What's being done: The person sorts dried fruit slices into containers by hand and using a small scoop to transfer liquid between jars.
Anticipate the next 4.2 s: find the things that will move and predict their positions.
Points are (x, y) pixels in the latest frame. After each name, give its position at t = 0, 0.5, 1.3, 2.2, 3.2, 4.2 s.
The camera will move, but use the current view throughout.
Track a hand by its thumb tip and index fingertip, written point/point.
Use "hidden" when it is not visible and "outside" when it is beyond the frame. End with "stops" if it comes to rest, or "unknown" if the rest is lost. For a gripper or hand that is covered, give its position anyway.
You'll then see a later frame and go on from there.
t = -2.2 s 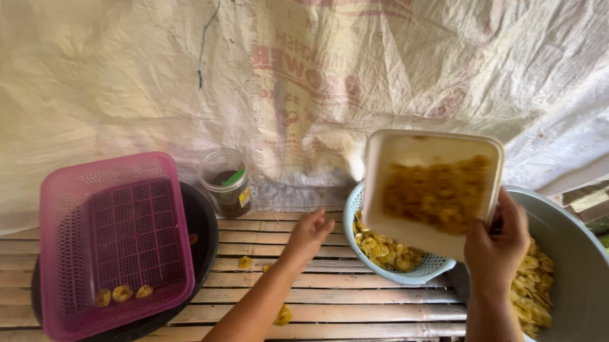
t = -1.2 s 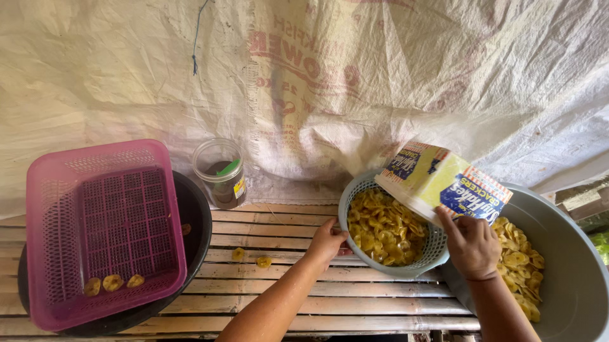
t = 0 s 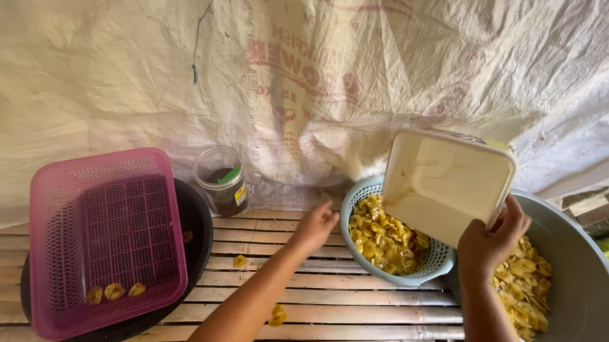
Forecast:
white square plastic cracker tub: (447, 188) (295, 211) (286, 222) (290, 213) (298, 212) (290, 214)
handful of banana chips: hidden hidden hidden (479, 245) (307, 199) (288, 224)
left hand: (338, 217)/(332, 203) (257, 212)/(250, 195) (246, 223)/(242, 210) (252, 220)/(246, 206) (262, 217)/(255, 203) (252, 223)/(245, 209)
right hand: (483, 220)/(501, 197) (353, 214)/(359, 195) (468, 240)/(483, 240) (470, 253)/(486, 241) (297, 197)/(303, 180) (445, 243)/(456, 221)

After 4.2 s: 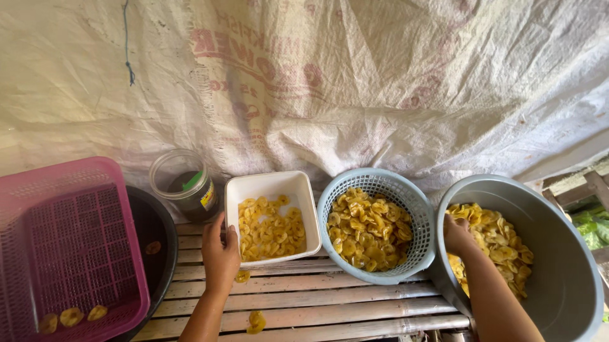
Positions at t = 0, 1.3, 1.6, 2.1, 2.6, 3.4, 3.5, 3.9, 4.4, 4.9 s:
green plastic scoop: (192, 181) (192, 181) (192, 181) (192, 181) (192, 181) (192, 181) (192, 181) (212, 191) (209, 197) (222, 185)
clear jar of dark syrup: (186, 186) (186, 186) (186, 186) (186, 186) (186, 186) (186, 186) (186, 186) (200, 188) (200, 190) (205, 188)
handful of banana chips: hidden hidden hidden (493, 250) (401, 181) hidden hidden hidden hidden hidden
left hand: (232, 229)/(224, 215) (236, 225)/(227, 210) (234, 226)/(226, 211) (233, 224)/(225, 210) (237, 225)/(228, 209) (167, 162)/(152, 156) (174, 162)/(163, 160) (188, 174)/(189, 164) stops
right hand: (432, 235)/(441, 212) (444, 246)/(447, 247) (445, 251)/(449, 238) (491, 236)/(489, 231) (396, 170)/(386, 156) (251, 184)/(251, 174) (224, 177)/(223, 167) (227, 194)/(226, 181) (219, 194)/(225, 194) (250, 178)/(252, 182)

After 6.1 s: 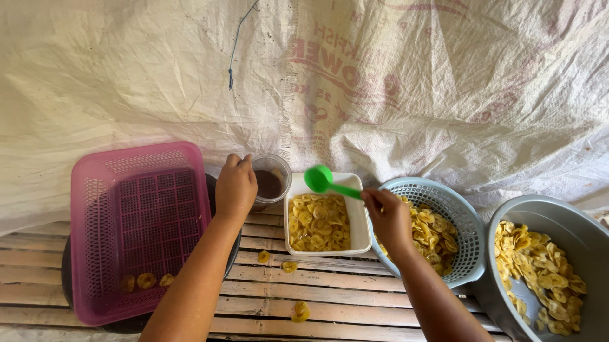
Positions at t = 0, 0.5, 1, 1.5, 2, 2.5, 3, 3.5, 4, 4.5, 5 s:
green plastic scoop: (330, 184) (266, 186) (281, 180) (330, 184) (317, 166) (271, 187) (323, 165) (308, 159) (257, 173) stops
clear jar of dark syrup: (267, 181) (266, 180) (269, 180) (269, 180) (267, 181) (267, 184) (263, 178) (252, 175) stops
left hand: (250, 166)/(250, 157) (252, 167)/(251, 157) (252, 168)/(252, 156) (250, 167)/(250, 155) (250, 167)/(250, 157) (251, 169)/(250, 158) (245, 161)/(245, 151) (234, 149)/(231, 148) (230, 152)/(222, 147) (282, 205)/(282, 201) (291, 215)/(288, 198)
right hand: (362, 196)/(361, 192) (271, 180)/(279, 183) (312, 173)/(310, 176) (363, 187)/(361, 186) (349, 178)/(347, 172) (282, 179)/(285, 180) (364, 166)/(358, 168) (332, 171)/(330, 164) (352, 193)/(360, 184) (362, 217)/(368, 199) (377, 219)/(387, 196)

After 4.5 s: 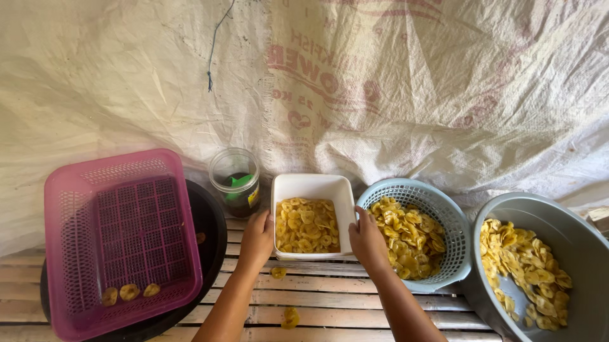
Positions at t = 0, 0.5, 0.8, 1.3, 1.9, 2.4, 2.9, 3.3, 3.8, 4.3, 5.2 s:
left hand: (271, 214)/(272, 209) (279, 224)/(277, 207) (277, 218)/(276, 206) (277, 218)/(274, 203) (273, 218)/(272, 209) (271, 220)/(269, 210) (274, 218)/(270, 208) (273, 221)/(272, 209) (273, 219)/(271, 209) (274, 223)/(274, 212) (274, 217)/(273, 207)
right hand: (352, 224)/(358, 206) (366, 225)/(375, 202) (364, 219)/(373, 195) (361, 220)/(369, 195) (359, 228)/(364, 203) (358, 230)/(364, 206) (361, 233)/(367, 210) (362, 225)/(364, 201) (359, 221)/(363, 203) (360, 224)/(362, 201) (362, 236)/(368, 213)

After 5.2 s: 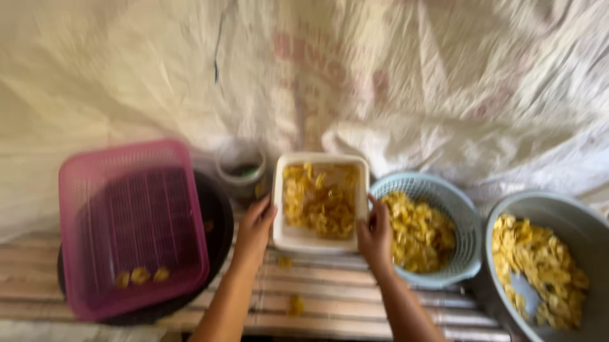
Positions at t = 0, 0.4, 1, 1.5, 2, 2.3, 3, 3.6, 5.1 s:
right hand: (363, 228)/(368, 205) (361, 218)/(365, 193) (360, 221)/(365, 195) (358, 226)/(365, 200) (360, 220)/(365, 195) (357, 227)/(362, 202) (359, 215)/(364, 188) (362, 232)/(367, 205) (360, 223)/(366, 199)

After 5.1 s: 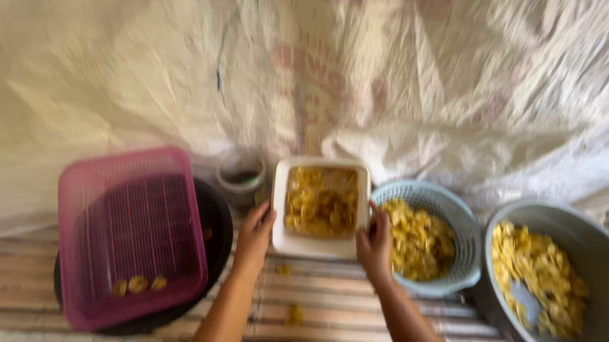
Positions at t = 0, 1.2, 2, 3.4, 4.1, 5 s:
right hand: (363, 231)/(368, 207) (365, 226)/(370, 198) (367, 222)/(374, 195) (363, 228)/(367, 205) (367, 231)/(372, 206) (368, 224)/(372, 199)

